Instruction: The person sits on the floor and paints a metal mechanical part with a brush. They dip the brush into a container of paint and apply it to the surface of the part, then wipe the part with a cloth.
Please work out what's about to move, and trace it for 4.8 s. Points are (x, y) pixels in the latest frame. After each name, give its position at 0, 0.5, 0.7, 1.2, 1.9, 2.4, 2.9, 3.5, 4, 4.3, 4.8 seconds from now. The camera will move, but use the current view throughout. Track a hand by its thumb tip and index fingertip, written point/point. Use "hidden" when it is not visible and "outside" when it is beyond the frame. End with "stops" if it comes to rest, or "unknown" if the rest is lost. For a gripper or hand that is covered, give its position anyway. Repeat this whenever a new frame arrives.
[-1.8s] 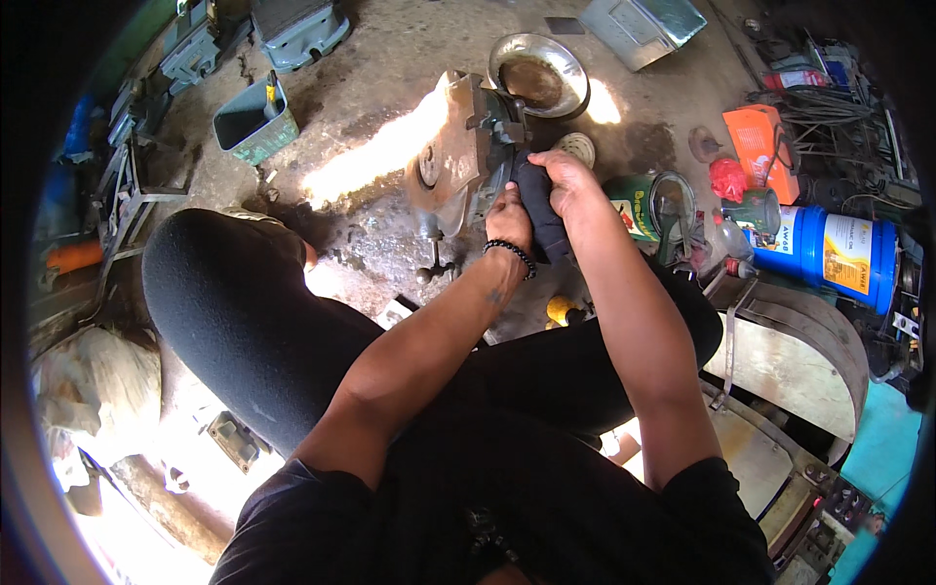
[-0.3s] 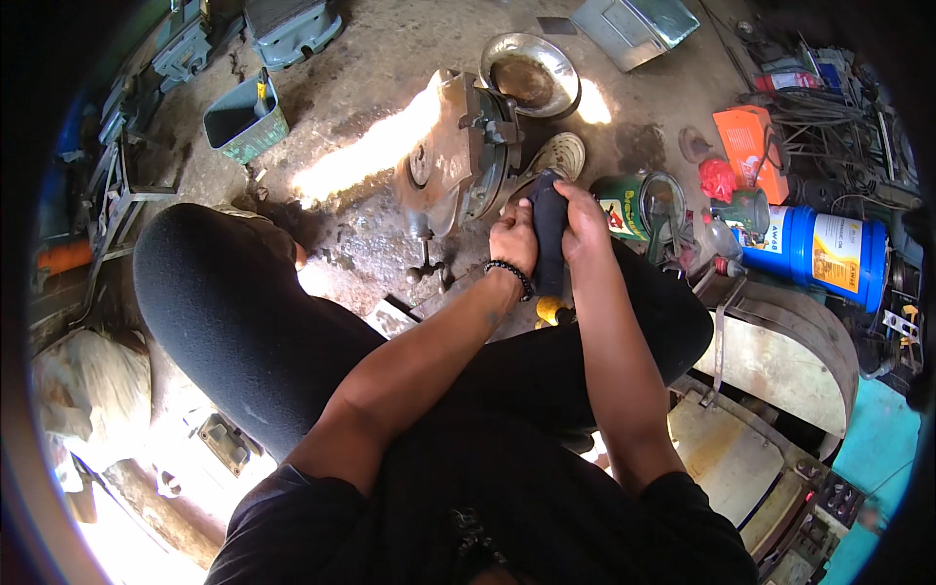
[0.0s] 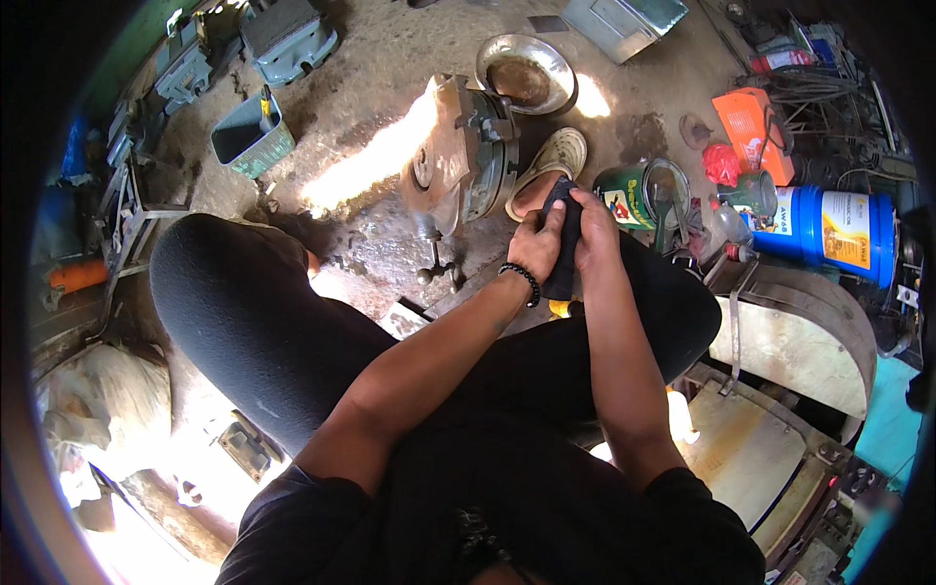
dark cloth rag: (563, 234) (546, 227) (540, 225) (396, 157) (399, 201) (400, 211) (253, 149) (100, 228) (228, 175) (231, 169) (251, 169)
paintbrush with yellow and black handle: (266, 111) (266, 111) (266, 111) (266, 111) (266, 111) (266, 111) (266, 111) (266, 111) (250, 126) (251, 128) (299, 87)
rectangular green paint container: (253, 137) (253, 137) (253, 137) (253, 137) (253, 137) (253, 137) (253, 137) (253, 137) (253, 137) (248, 139) (269, 127)
left hand: (557, 204)/(543, 214) (555, 200)/(533, 207) (556, 198)/(519, 197) (413, 179)/(395, 136) (410, 225)/(397, 180) (414, 231)/(394, 199) (242, 109)/(228, 144) (65, 223)/(67, 219) (242, 189)/(215, 143) (251, 178)/(219, 137) (271, 166)/(238, 132)
right hand: (573, 189)/(567, 188) (562, 182)/(556, 171) (570, 175)/(561, 165) (568, 165)/(557, 162) (528, 172)/(518, 169) (535, 172)/(530, 166) (610, 120)/(597, 113) (273, 102)/(301, 75) (248, 139)/(252, 126) (250, 138)/(252, 129) (301, 79)/(304, 82)

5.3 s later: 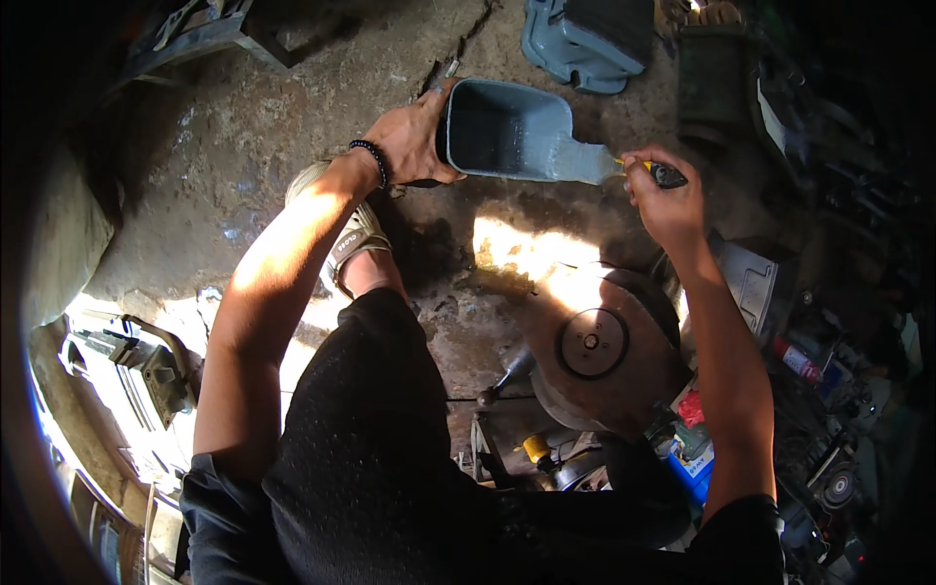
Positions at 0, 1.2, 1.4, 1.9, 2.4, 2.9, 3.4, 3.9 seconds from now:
dark cloth rag: (434, 158) (434, 156) (434, 155) (434, 155) (435, 155) (430, 153) (422, 153) (250, 111)
paintbrush with yellow and black handle: (614, 165) (625, 175) (609, 170) (651, 182) (603, 205) (619, 153) (702, 206) (763, 465)
left hand: (453, 170)/(459, 82) (442, 144)/(460, 102) (438, 146)/(461, 101) (443, 159)/(454, 110) (408, 148)/(452, 160) (439, 165)/(454, 98) (434, 192)/(425, 78) unknown
right hand: (627, 158)/(620, 160) (644, 189)/(639, 176) (640, 154)/(624, 162) (682, 179)/(672, 179) (614, 219)/(614, 206) (643, 136)/(637, 149) (739, 214)/(727, 213) (765, 495)/(771, 468)

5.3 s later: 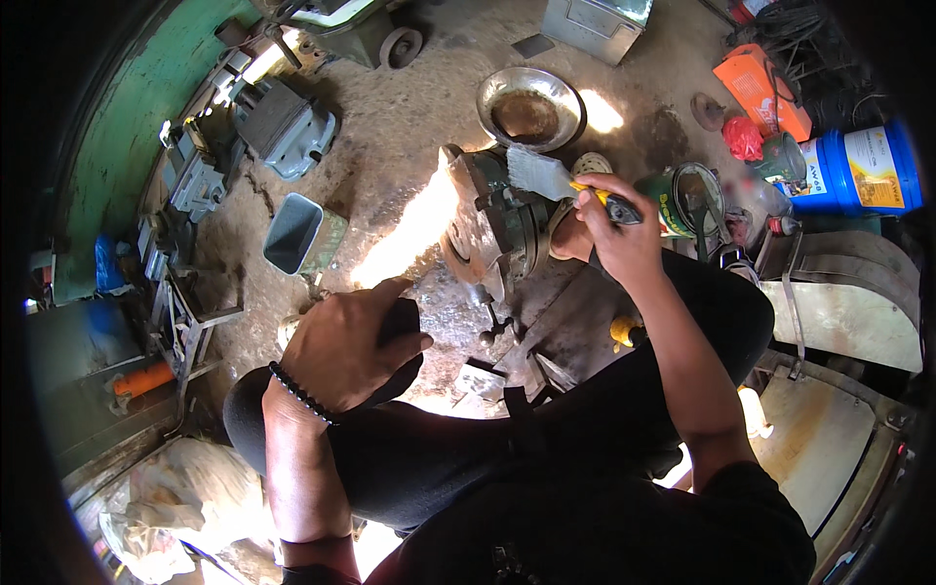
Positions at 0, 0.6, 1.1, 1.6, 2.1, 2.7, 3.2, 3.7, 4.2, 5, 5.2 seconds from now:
dark cloth rag: (398, 344) (402, 347) (405, 347) (404, 353) (412, 350) (419, 357) stops
paintbrush with yellow and black handle: (573, 187) (554, 139) (567, 211) (578, 219) (567, 204) (596, 225) (575, 224) (590, 228) (607, 225) (579, 220) (567, 231)
left hand: (424, 343)/(407, 286) (424, 353)/(407, 293) (426, 359)/(412, 296) (426, 366)/(413, 300) (440, 360)/(420, 299) (444, 366)/(429, 304) (447, 364)/(429, 305) (445, 366)/(433, 301) (442, 368)/(430, 303) (445, 369)/(435, 304) (449, 368)/(438, 306)
right hand: (578, 195)/(574, 184) (554, 149)/(555, 140) (562, 205)/(565, 201) (575, 217)/(577, 212) (567, 207)/(566, 201) (605, 220)/(600, 223) (589, 208)/(585, 215) (608, 214)/(600, 218) (626, 212)/(623, 219) (589, 210)/(589, 218) (581, 217)/(580, 223)

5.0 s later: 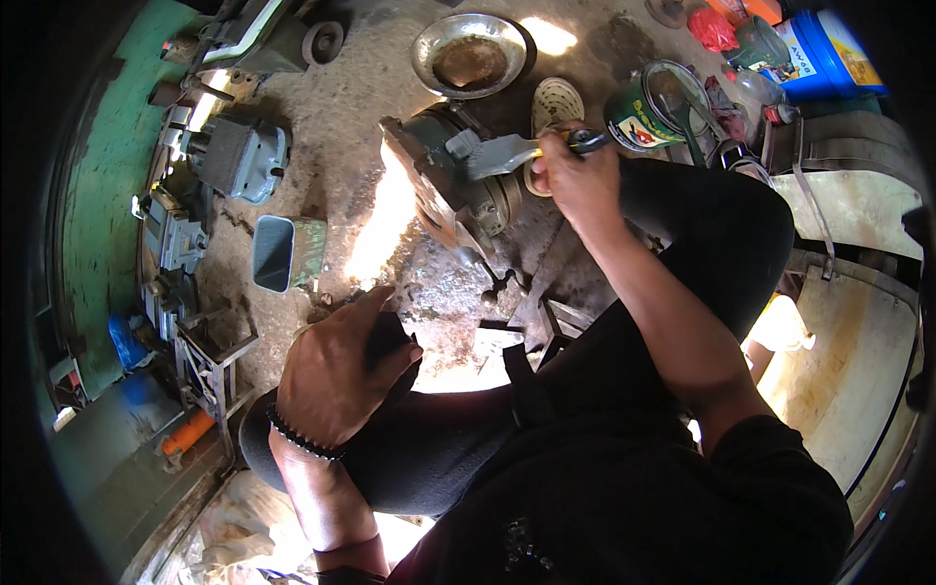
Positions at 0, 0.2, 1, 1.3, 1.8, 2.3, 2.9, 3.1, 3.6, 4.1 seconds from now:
dark cloth rag: (386, 344) (388, 343) (394, 346) (395, 349) (391, 355) (407, 339) hidden hidden hidden hidden
paintbrush with yellow and black handle: (532, 151) (520, 167) (567, 156) (536, 165) (450, 93) (514, 94) (445, 58) (459, 71) (481, 68) (483, 62)
left hand: (414, 355)/(389, 289) (417, 352)/(392, 290) (422, 353)/(396, 293) (421, 358)/(396, 300) (412, 365)/(390, 303) (424, 358)/(405, 294) (408, 328)/(398, 270) (404, 312)/(406, 257) (404, 288)/(406, 247) (402, 287)/(403, 245)
right hand: (540, 138)/(543, 146) (532, 147)/(533, 154) (579, 140)/(575, 149) (533, 151)/(536, 155) (450, 109)/(449, 100) (509, 85)/(514, 83) (458, 63)/(443, 45) (472, 76)/(458, 62) (494, 43)/(488, 45) (490, 29)/(496, 35)

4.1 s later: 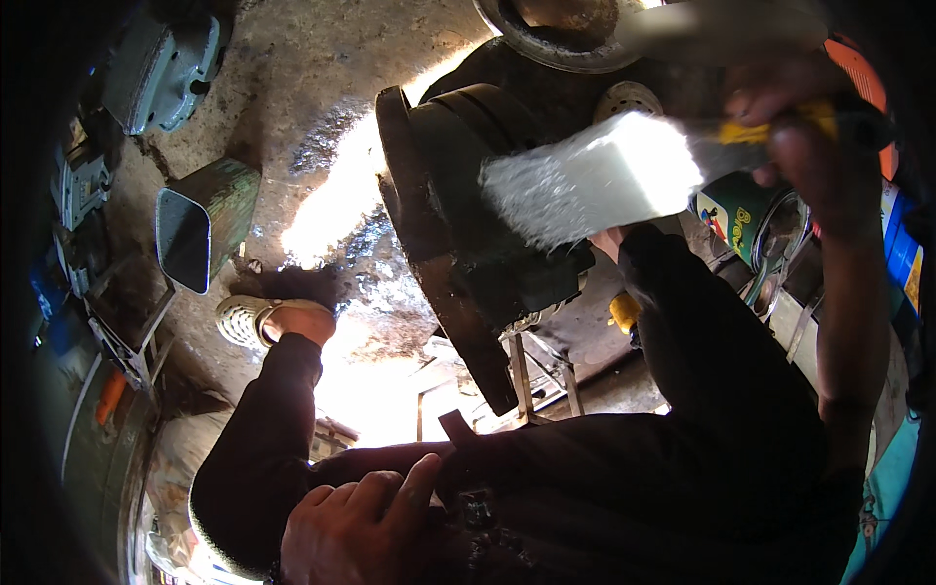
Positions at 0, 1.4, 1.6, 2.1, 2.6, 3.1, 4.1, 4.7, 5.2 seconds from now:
dark cloth rag: hidden (380, 486) (384, 487) outside (371, 214) (417, 213) hidden (641, 532) (582, 372)
paintbrush with yellow and black handle: (687, 151) (785, 147) (785, 147) (795, 196) (764, 251) (739, 235) (756, 236) (753, 228) (740, 215)
left hand: (424, 517)/(420, 457) (399, 496)/(369, 443) (389, 455)/(375, 434) (570, 540)/(499, 506) (502, 162)/(478, 147) (527, 170)/(505, 158) (608, 327)/(586, 297) (673, 465)/(623, 460) (578, 366)/(547, 327)

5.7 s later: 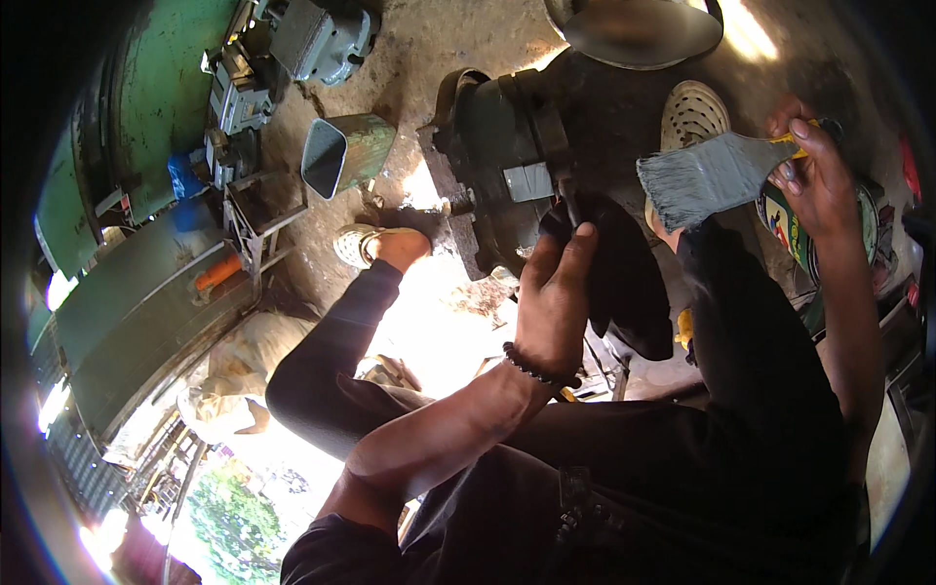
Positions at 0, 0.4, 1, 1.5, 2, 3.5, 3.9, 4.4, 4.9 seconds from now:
dark cloth rag: (622, 278) (629, 274) (588, 346) (496, 334) (501, 338) hidden hidden hidden hidden
paintbrush with yellow and black handle: (743, 164) (742, 159) (612, 133) (583, 107) (625, 66) (565, 268) (601, 297) (569, 152) (554, 149)
left hand: (575, 225)/(591, 219) (587, 208)/(583, 223) (601, 331)/(595, 313) (495, 351)/(500, 335) (500, 359)/(489, 343) (432, 439)/(438, 430) (433, 444)/(439, 436) (435, 435)/(440, 423) (425, 430)/(425, 422)
right hand: (798, 120)/(779, 124) (795, 118)/(777, 125) (628, 69)/(635, 89) (603, 64)/(598, 58) (653, 33)/(639, 26) (561, 252)/(582, 260) (618, 299)/(633, 301) (568, 130)/(610, 123) (543, 142)/(569, 132)

